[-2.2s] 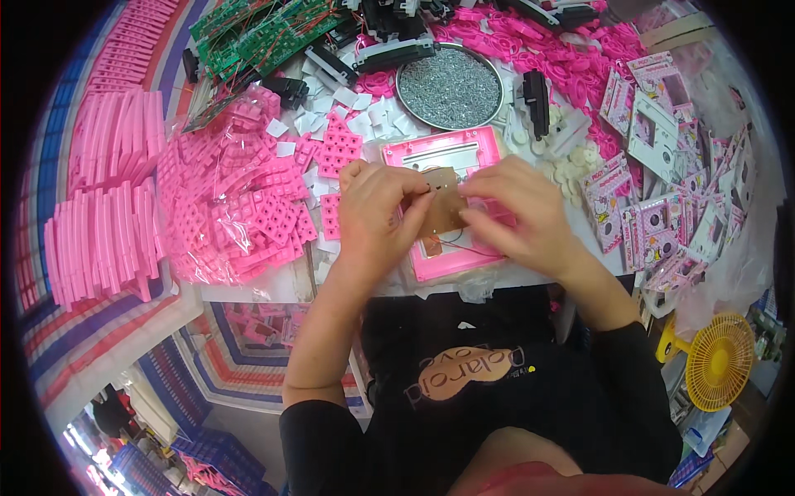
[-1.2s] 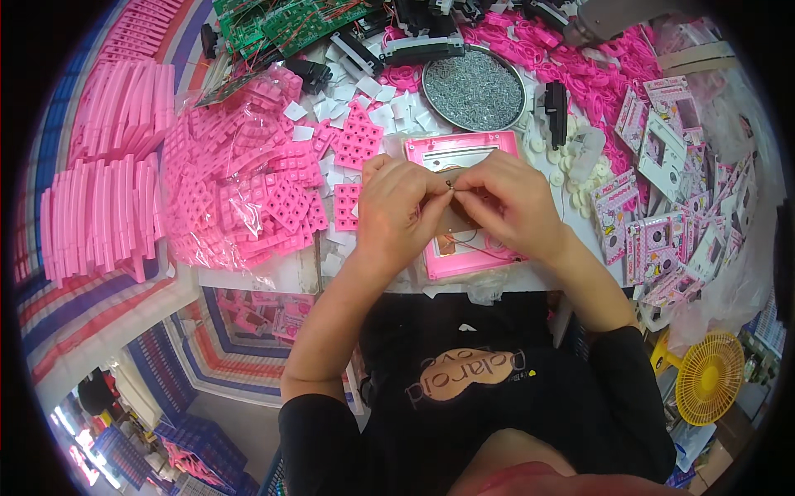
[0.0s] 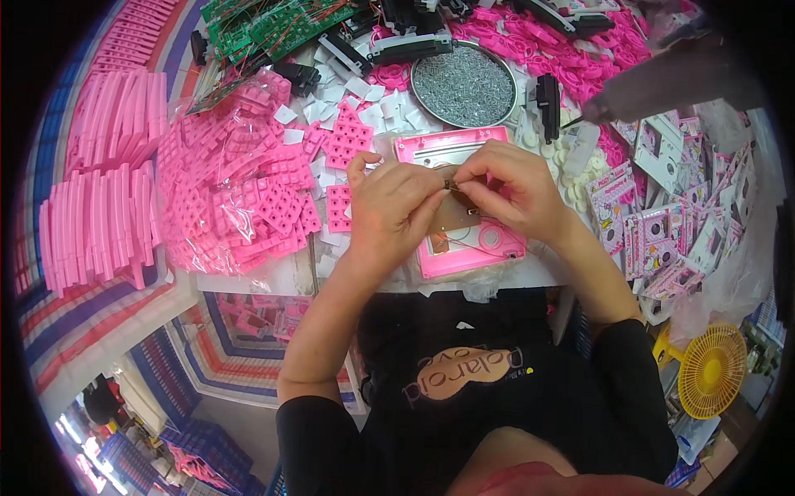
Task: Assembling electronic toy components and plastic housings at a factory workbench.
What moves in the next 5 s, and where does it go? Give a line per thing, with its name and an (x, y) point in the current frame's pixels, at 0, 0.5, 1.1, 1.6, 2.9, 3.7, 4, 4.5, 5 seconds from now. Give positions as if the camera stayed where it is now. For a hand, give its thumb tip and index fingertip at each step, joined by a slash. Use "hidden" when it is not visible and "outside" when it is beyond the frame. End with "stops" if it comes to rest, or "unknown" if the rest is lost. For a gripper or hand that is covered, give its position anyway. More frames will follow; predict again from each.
black and grey plastic mechanism: hidden hidden outside (466, 186) (452, 203) (474, 182) (469, 189) (468, 201) (467, 193)
grey electric screwdriver: (671, 81) (671, 81) (671, 81) (671, 81) (671, 81) (671, 81) (560, 50) (603, 25) (603, 25)
left hand: (440, 192)/(439, 187) (435, 191)/(434, 186) (432, 181)/(430, 180) (423, 181)/(421, 179) (442, 194)/(432, 187) (447, 170)/(437, 172) (446, 173)/(435, 174) (443, 187)/(434, 188) (442, 181)/(431, 184)
right hand: (469, 186)/(463, 178) (472, 187)/(464, 178) outside (474, 201)/(475, 144) (479, 209)/(458, 187) (704, 130)/(728, 98) (598, 35)/outside (533, 173)/(544, 102) (493, 212)/(478, 167)

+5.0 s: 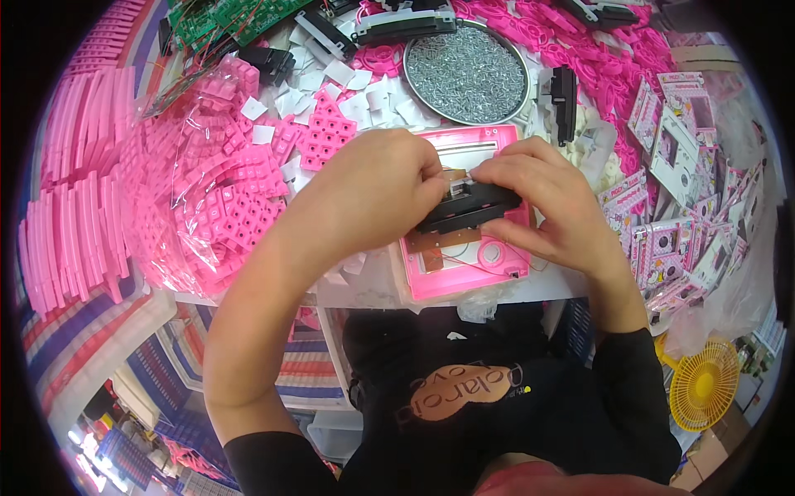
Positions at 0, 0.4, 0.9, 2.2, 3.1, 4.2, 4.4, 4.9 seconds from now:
brown circuit board with wires: (447, 234) (446, 195) (443, 192) stops
black and grey plastic mechanism: (467, 206) (455, 236) (455, 238) (461, 235) (494, 276) (490, 256) (483, 250) (453, 239)
grey electric screwdriver: (648, 22) (648, 22) (648, 22) (648, 22) outside (740, 275) (737, 266) (714, 233)
left hand: (437, 188)/(423, 189) (423, 220)/(426, 208) stops
right hand: (495, 225)/(481, 175) (486, 253)/(471, 201) (483, 257)/(471, 207) unknown

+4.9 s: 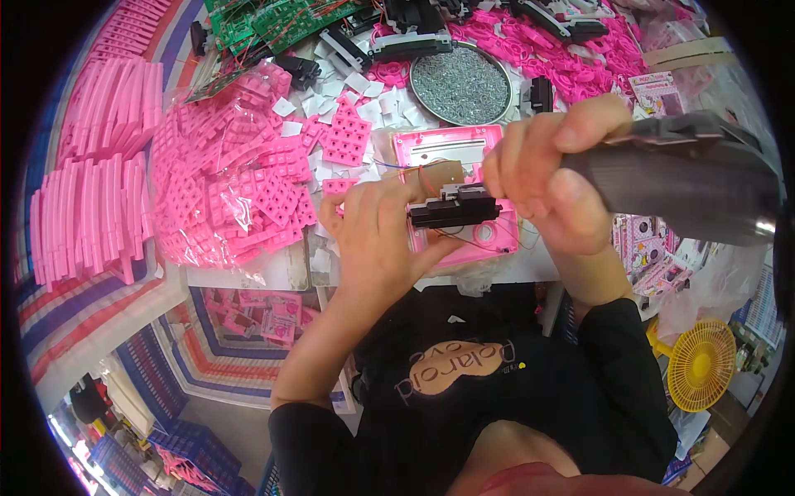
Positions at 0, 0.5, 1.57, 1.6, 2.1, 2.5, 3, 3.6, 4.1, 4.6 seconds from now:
brown circuit board with wires: (436, 182) (436, 182) (436, 182) (436, 182) (436, 182) (436, 182) (448, 192) (437, 200) stops
black and grey plastic mechanism: (453, 208) (448, 213) (448, 220) (449, 219) (450, 217) (457, 191) (448, 149) stops
grey electric screwdriver: (658, 174) (614, 203) (606, 205) (606, 205) (614, 196) (616, 46) (616, 46) (616, 46) (662, 35) (709, 188)
left hand: (446, 225)/(423, 194) (445, 236)/(430, 201) (445, 238)/(434, 205) (445, 238)/(434, 205) (443, 235)/(434, 202) (448, 217)/(432, 181) (444, 202)/(427, 149) (436, 109)/(427, 107) (471, 95)/(456, 99) (492, 197)/(493, 192)
right hand: (562, 185)/(568, 128) (484, 212)/(506, 162) (455, 223)/(475, 171) (457, 221)/(477, 167) (464, 214)/(486, 168) (473, 217)/(460, 122) (473, 128)/(481, 125) (533, 138)/(546, 95) (593, 50)/(584, 1) (610, 203)/(614, 138)

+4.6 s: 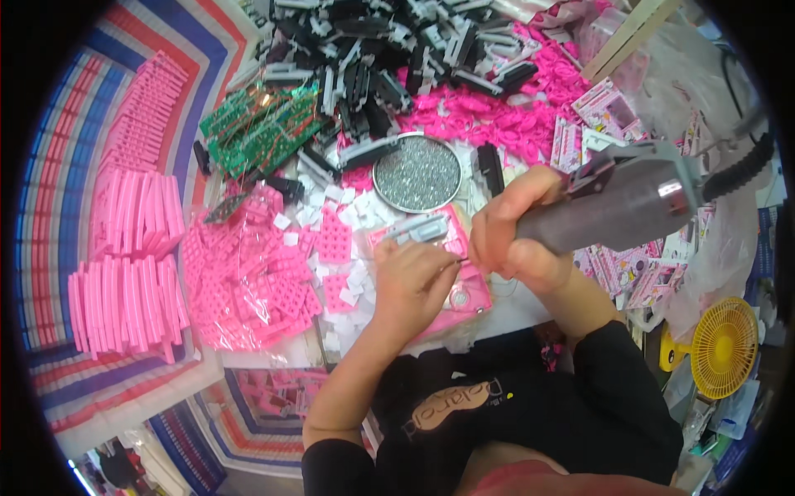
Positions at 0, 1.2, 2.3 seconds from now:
grey electric screwdriver: (602, 205) (457, 137) hidden
left hand: (455, 268)/(452, 265) (420, 244)/(411, 223) (458, 325)/(452, 286)
right hand: (507, 259)/(502, 203) (407, 206)/(395, 175) (455, 261)/(454, 252)

